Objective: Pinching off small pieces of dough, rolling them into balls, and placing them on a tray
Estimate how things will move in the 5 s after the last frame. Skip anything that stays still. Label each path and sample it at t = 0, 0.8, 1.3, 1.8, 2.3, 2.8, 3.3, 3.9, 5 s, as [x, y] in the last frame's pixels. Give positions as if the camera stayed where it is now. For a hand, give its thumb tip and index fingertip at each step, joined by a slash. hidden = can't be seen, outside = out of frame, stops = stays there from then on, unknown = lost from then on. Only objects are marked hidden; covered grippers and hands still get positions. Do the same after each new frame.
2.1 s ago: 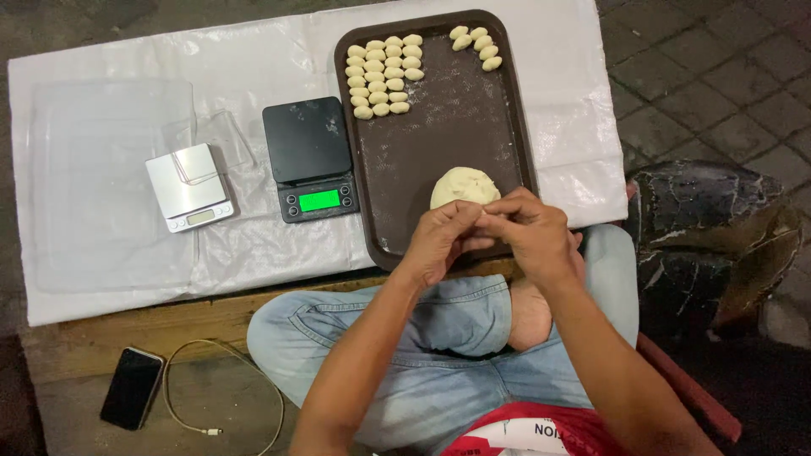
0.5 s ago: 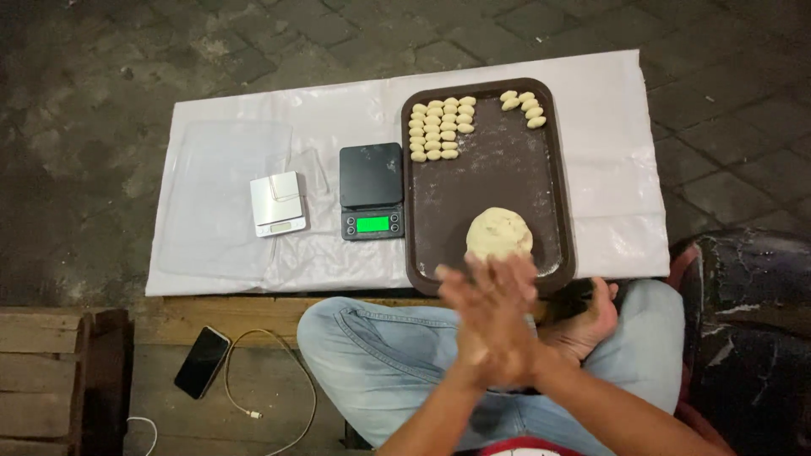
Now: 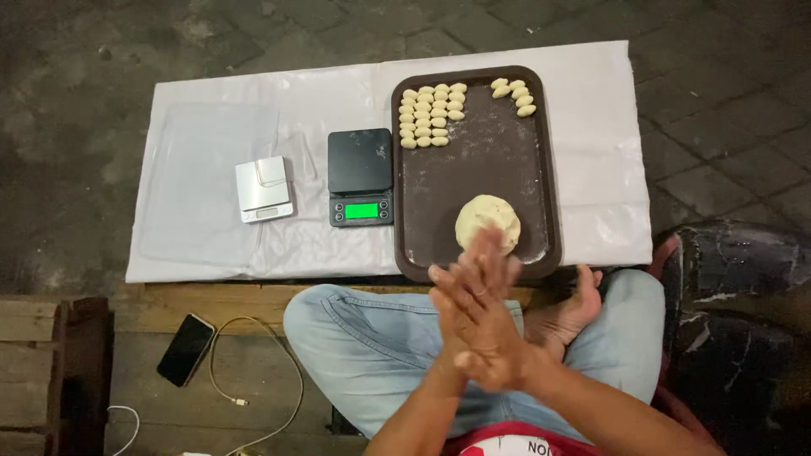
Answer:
small dough piece: hidden hidden hidden hidden [464, 278] [457, 261] [466, 262] [469, 260] [456, 128]
left hand: [441, 266]/[468, 236] [471, 290]/[479, 242] [460, 282]/[495, 268] [454, 263]/[502, 249] [424, 242]/[468, 215] [436, 249]/[456, 225] [463, 263]/[461, 249] [471, 263]/[463, 250] [413, 231]/[417, 221]
right hand: [473, 336]/[461, 270] [517, 311]/[507, 239] [505, 269]/[508, 215] [465, 273]/[475, 222] [496, 244]/[489, 204] [456, 270]/[456, 253] [470, 269]/[471, 253] [473, 269]/[471, 250] [461, 136]/[462, 125]

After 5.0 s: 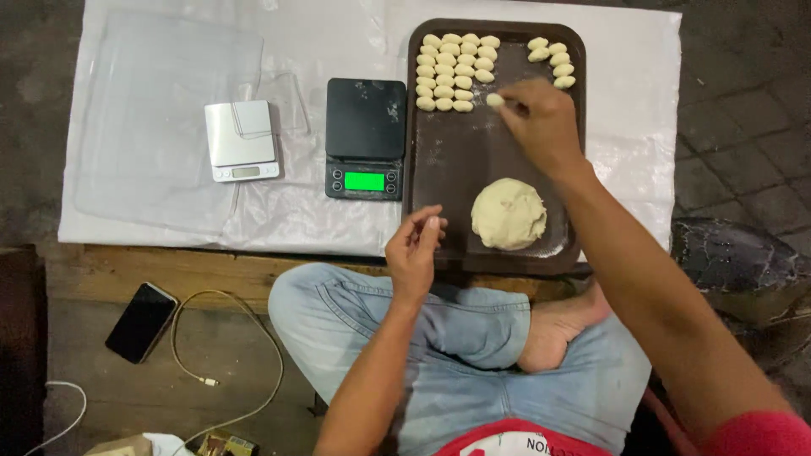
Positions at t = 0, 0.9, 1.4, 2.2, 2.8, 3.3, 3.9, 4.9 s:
small dough piece: [494, 100] [479, 86] [489, 90] stops
small dough piece: hidden hidden hidden [580, 224] [413, 156] [381, 135] [520, 302] [524, 313]
left hand: [434, 220]/[438, 208] [448, 224]/[451, 211] [541, 246]/[527, 204] [550, 243]/[540, 203] [418, 163]/[406, 156] [385, 145]/[375, 142] [516, 310]/[507, 286] [525, 317]/[524, 303]
right hand: [496, 109]/[500, 97] [484, 98]/[485, 79] [527, 225]/[535, 197] [574, 229]/[581, 213] [550, 269]/[536, 258] [504, 309]/[499, 293] [519, 322]/[522, 295] [526, 327]/[526, 303]

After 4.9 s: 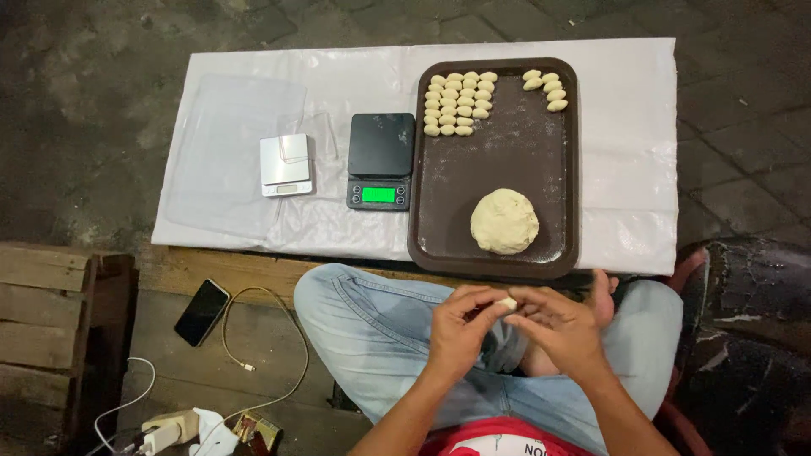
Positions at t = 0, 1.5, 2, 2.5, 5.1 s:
left hand: [504, 305]/[504, 292] [486, 351]/[484, 308] [487, 309]/[508, 315] [493, 310]/[499, 272] [479, 277]/[518, 267]
right hand: [511, 319]/[511, 297] [579, 302]/[530, 254] [535, 275]/[512, 258] [544, 387]/[483, 327] [535, 294]/[523, 241]

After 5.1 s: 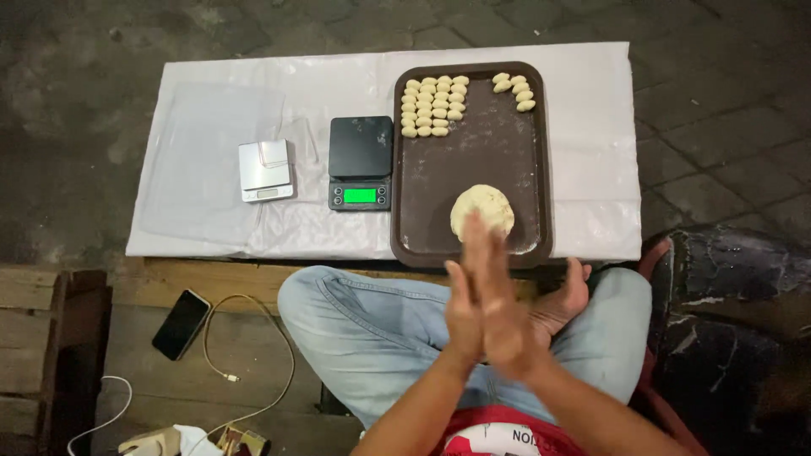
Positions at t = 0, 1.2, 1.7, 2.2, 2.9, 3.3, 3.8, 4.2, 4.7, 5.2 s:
small dough piece: hidden [483, 247] [477, 249] [464, 182] [452, 119] stops
small dough piece: hidden hidden hidden hidden hidden hidden hidden [505, 228] [478, 227] [361, 145]
left hand: [454, 262]/[491, 252] [476, 251]/[476, 236] [476, 253]/[470, 235] [455, 232]/[449, 221] [429, 213]/[432, 209] [433, 216]/[434, 210] [489, 241]/[468, 206] [496, 238]/[499, 210] [482, 238]/[471, 215] [373, 164]/[358, 141]
right hand: [506, 271]/[493, 223] [485, 256]/[487, 241] [482, 258]/[484, 243] [469, 227]/[470, 212] [460, 126]/[460, 116] [464, 130]/[464, 111] [494, 230]/[505, 199] [504, 234]/[507, 221] [499, 234]/[497, 212] [514, 245]/[515, 229]

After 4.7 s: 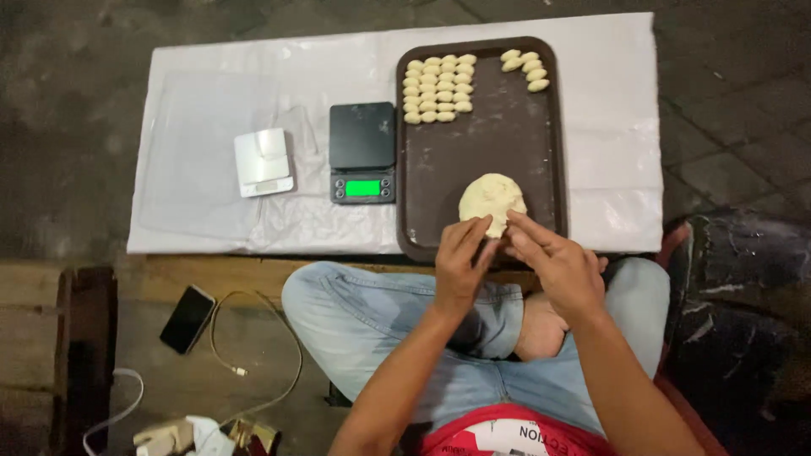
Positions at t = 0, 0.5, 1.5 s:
small dough piece: [495, 229] [368, 141] hidden
left hand: [500, 241]/[488, 216] [381, 161]/[365, 138] [444, 207]/[452, 199]
right hand: [519, 238]/[516, 214] [533, 246]/[535, 230] [499, 238]/[501, 217]

